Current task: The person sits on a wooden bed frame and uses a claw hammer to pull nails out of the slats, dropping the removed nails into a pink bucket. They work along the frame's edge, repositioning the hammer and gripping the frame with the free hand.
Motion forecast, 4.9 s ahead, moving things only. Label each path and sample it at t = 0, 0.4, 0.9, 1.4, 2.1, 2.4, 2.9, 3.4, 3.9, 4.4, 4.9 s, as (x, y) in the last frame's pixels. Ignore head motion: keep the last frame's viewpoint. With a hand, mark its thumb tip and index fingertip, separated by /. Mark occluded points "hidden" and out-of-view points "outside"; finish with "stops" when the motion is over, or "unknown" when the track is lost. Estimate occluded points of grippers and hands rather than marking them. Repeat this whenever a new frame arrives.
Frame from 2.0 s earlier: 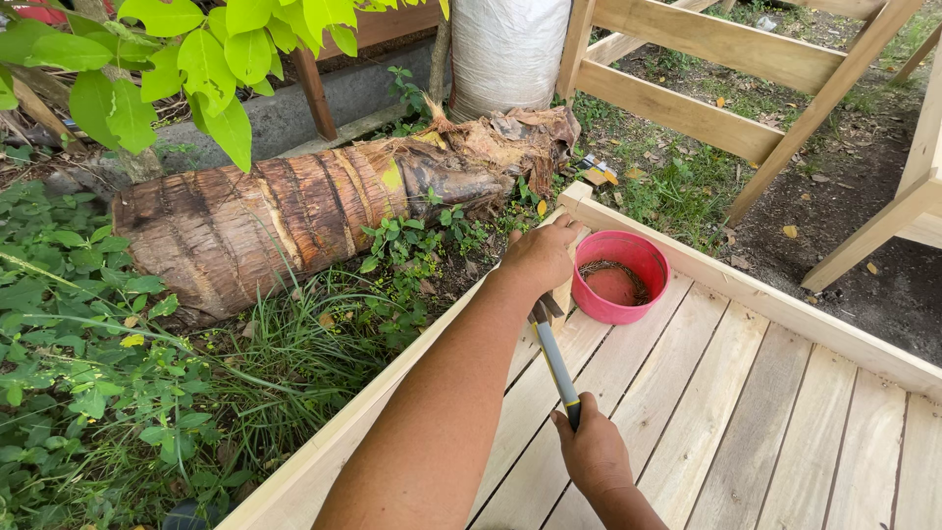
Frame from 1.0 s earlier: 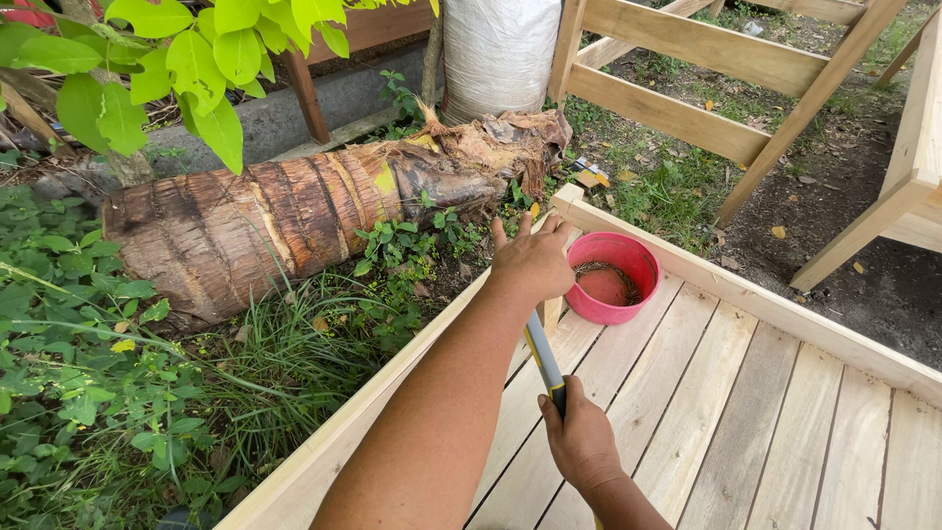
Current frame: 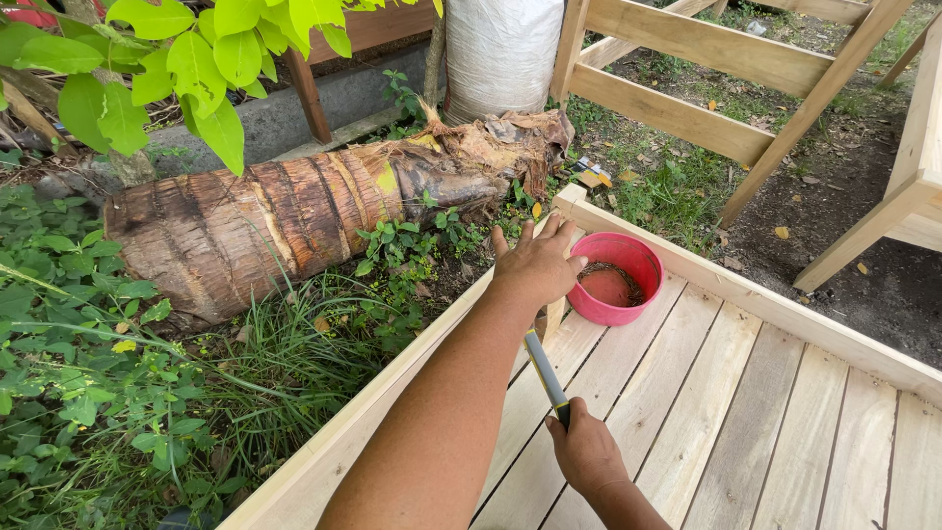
claw hammer with yellow, grey and black handle: (553, 390) (555, 395) (552, 393) (554, 396) (560, 411) (566, 421) (587, 446) (584, 445) (643, 467) (668, 479) (676, 487)
wedge-shaped wood piece: (553, 315) (556, 314) (554, 315) (555, 315) (555, 310) (554, 313) (532, 314) (512, 316) (538, 303) (628, 340) (634, 340)
left hand: (582, 258)/(570, 218) (584, 259)/(570, 217) (584, 260)/(567, 217) (584, 259)/(570, 216) (569, 278)/(561, 214) (558, 283)/(556, 226) (560, 271)/(569, 236) (499, 310)/(489, 285) (540, 282)/(528, 269) (650, 302)/(637, 284) (657, 301)/(641, 286)
right hand: (550, 417)/(570, 425) (551, 422)/(571, 429) (544, 423)/(566, 429) (550, 424)/(569, 428) (557, 441)/(575, 447) (560, 450)/(580, 458) (584, 471)/(604, 479) (577, 471)/(599, 487) (633, 490)/(659, 509) (657, 502)/(680, 522) (659, 494)/(679, 515)

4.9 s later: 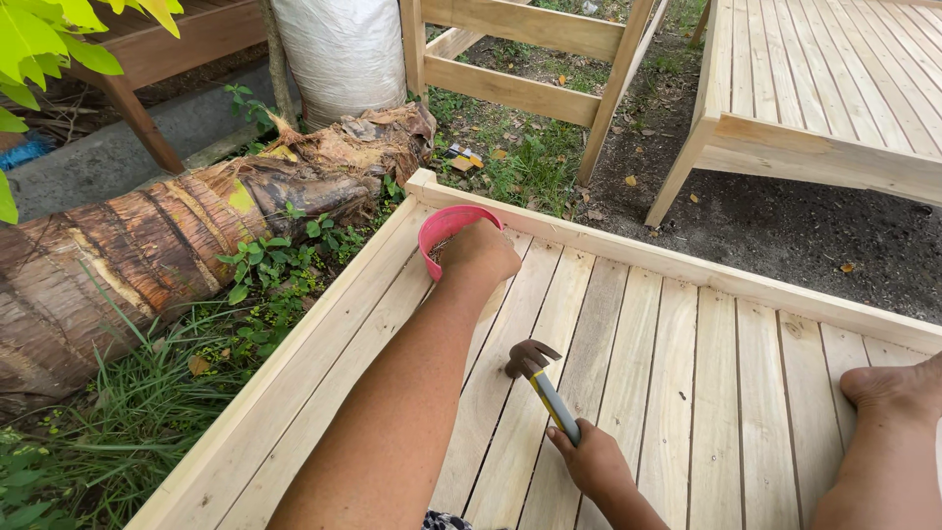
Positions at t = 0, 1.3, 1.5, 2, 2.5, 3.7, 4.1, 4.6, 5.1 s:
claw hammer with yellow, grey and black handle: (562, 418) (597, 433) (591, 423) (574, 400) (563, 374) (525, 380) (446, 388) (303, 402) (252, 411)
pink bucket of nails: (449, 236) (449, 236) (449, 236) (449, 236) (449, 236) (384, 321) (279, 374) (65, 453) outside
wedge-shaped wood piece: (493, 299) (483, 294) (489, 289) (513, 278) (528, 282) (481, 328) (400, 332) (260, 321) (213, 324)
left hand: (503, 259)/(491, 249) (489, 266)/(473, 244) (492, 266)/(478, 244) (492, 303)/(493, 278) (490, 307)/(496, 280) (447, 359)/(446, 347) (382, 378)/(376, 363) (262, 389)/(247, 378) (222, 400)/(210, 390)
right hand: (548, 429)/(570, 441) (590, 456)/(603, 461) (581, 448)/(596, 453) (555, 421)/(568, 434) (543, 390)/(555, 403) (507, 370)/(519, 396) (430, 361)/(448, 394) (272, 362)/(318, 381) (218, 356)/(263, 380)

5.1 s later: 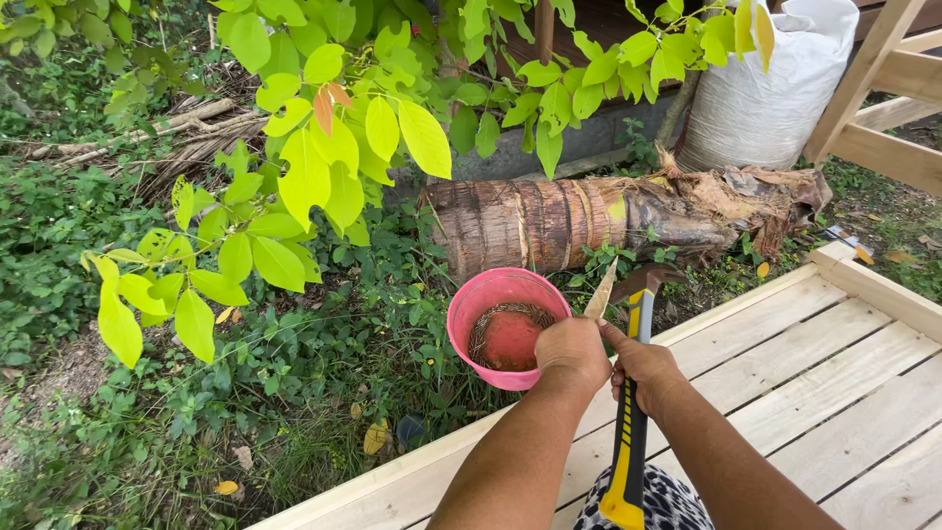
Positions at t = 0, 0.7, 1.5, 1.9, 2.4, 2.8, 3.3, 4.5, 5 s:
claw hammer with yellow, grey and black handle: (634, 377) (739, 398) outside outside outside stops
pink bucket of nails: (509, 327) (644, 314) (811, 337) stops
wedge-shaped wood piece: (599, 297) (744, 319) (863, 376) (807, 383) stops
left hand: (599, 355)/(588, 343) (710, 374)/(700, 357) (808, 402)/(804, 368) (884, 411)/(898, 387) (915, 416)/(916, 403) (941, 382)/(941, 397) outside outside outside
right hand: (600, 322)/(620, 358) (712, 337)/(705, 375) (937, 465)/outside (923, 475)/outside outside outside outside outside outside

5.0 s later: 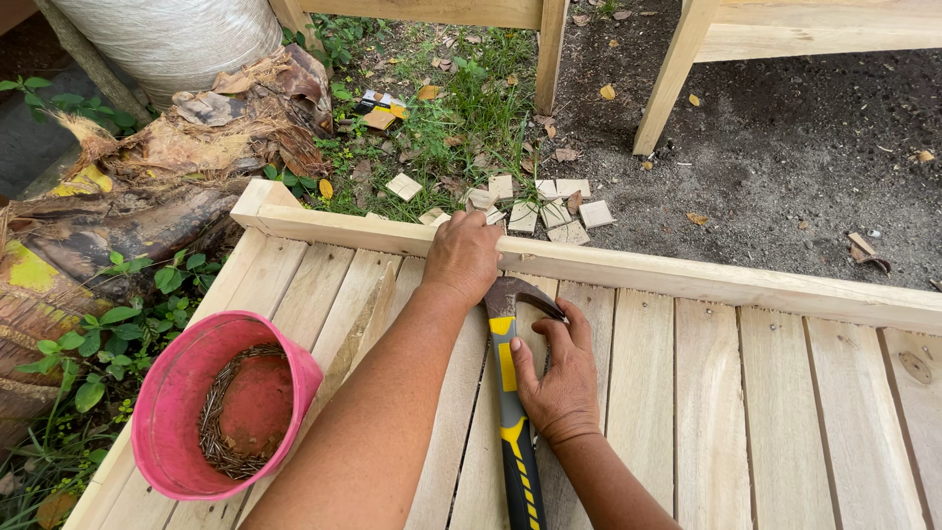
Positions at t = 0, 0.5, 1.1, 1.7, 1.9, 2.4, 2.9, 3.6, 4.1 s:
left hand: (500, 254)/(500, 238) (512, 249)/(517, 244) (521, 263)/(523, 230) (539, 243)/(522, 246) (527, 235)/(519, 237) (519, 254)/(519, 250) (493, 225)/(490, 222) (489, 254)/(490, 232) (526, 265)/(508, 246)

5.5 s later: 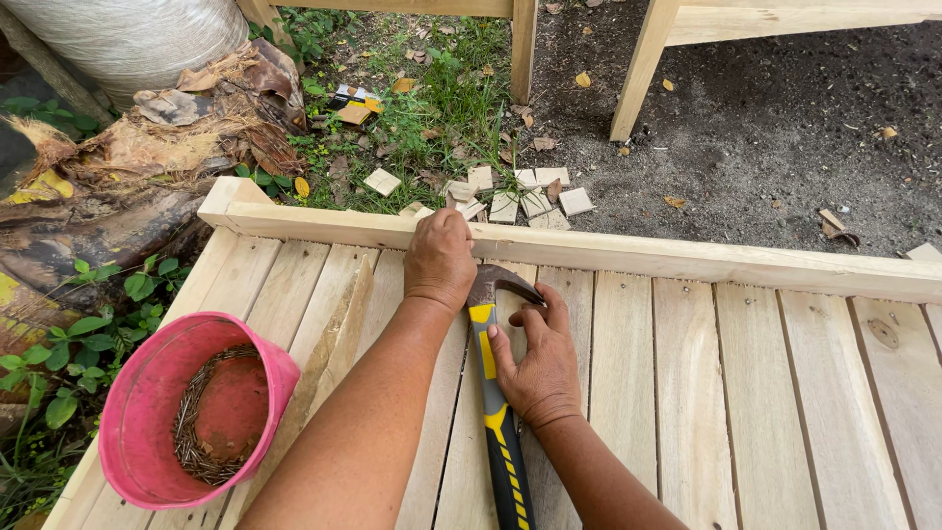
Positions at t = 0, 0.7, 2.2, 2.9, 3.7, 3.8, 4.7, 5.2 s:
left hand: (470, 239)/(464, 235) (473, 246)/(468, 226) (486, 266)/(480, 209) (678, 294)/(715, 246) (679, 300)/(705, 244) (677, 303)/(704, 245) (658, 306)/(702, 248) (637, 292)/(677, 244)
right hand: (494, 330)/(516, 323) (495, 330)/(517, 325) (522, 317)/(537, 288) (794, 274)/(756, 284) (778, 268)/(753, 290) (770, 261)/(747, 282) (734, 275)/(726, 295) (731, 303)/(730, 296)

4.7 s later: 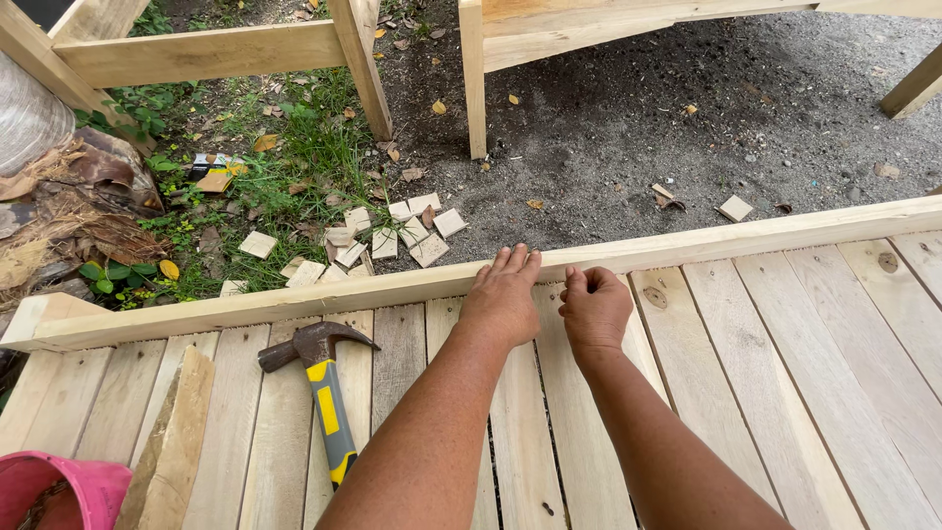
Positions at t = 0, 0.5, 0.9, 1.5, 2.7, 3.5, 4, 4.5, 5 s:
left hand: (509, 312)/(536, 251) (491, 303)/(517, 251) (460, 316)/(491, 259) (377, 378)/(363, 317) (350, 352)/(358, 339) (338, 354)/(346, 342) (342, 353)/(349, 340) (356, 355)/(351, 340) (351, 355)/(351, 340)
right hand: (569, 267)/(568, 285) (579, 289)/(579, 283) (538, 318)/(525, 292) (375, 377)/(390, 378) (378, 276)/(376, 278) (380, 284)/(375, 284) (379, 280)/(379, 286) (388, 283)/(382, 289) (384, 278)/(386, 278)

